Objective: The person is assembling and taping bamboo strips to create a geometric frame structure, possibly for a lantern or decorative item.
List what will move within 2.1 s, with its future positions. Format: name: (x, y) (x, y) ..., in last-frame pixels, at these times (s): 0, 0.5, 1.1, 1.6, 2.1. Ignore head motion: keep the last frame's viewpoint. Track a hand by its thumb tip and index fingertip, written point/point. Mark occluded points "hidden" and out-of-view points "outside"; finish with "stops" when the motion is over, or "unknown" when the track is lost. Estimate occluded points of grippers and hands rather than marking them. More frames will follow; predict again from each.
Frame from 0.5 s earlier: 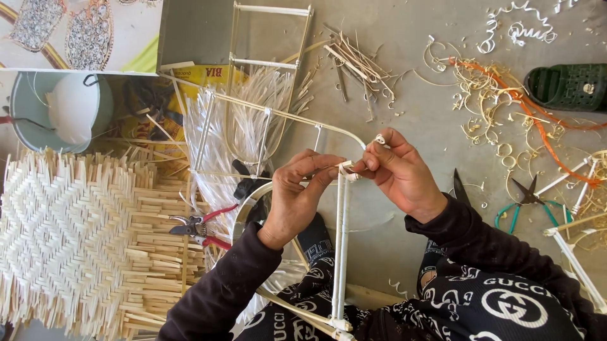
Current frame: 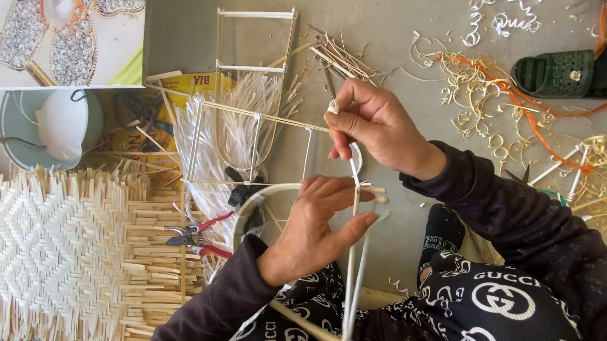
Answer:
curved bamboo frame with white-wrapped crossbars: (352, 254) (345, 193) (365, 196) (338, 139) (355, 149)
white tape strip: (354, 152) (354, 143) (360, 165) (344, 191) (374, 172)
left hand: (371, 223)/(371, 196) (335, 176)/(341, 160) (351, 199)/(354, 191) (334, 170)/(337, 157) (350, 175)/(358, 168)
right hand: (334, 115)/(341, 120) (355, 90)/(357, 94) (347, 124)/(350, 128) (342, 220)/(346, 213) (389, 159)/(375, 140)

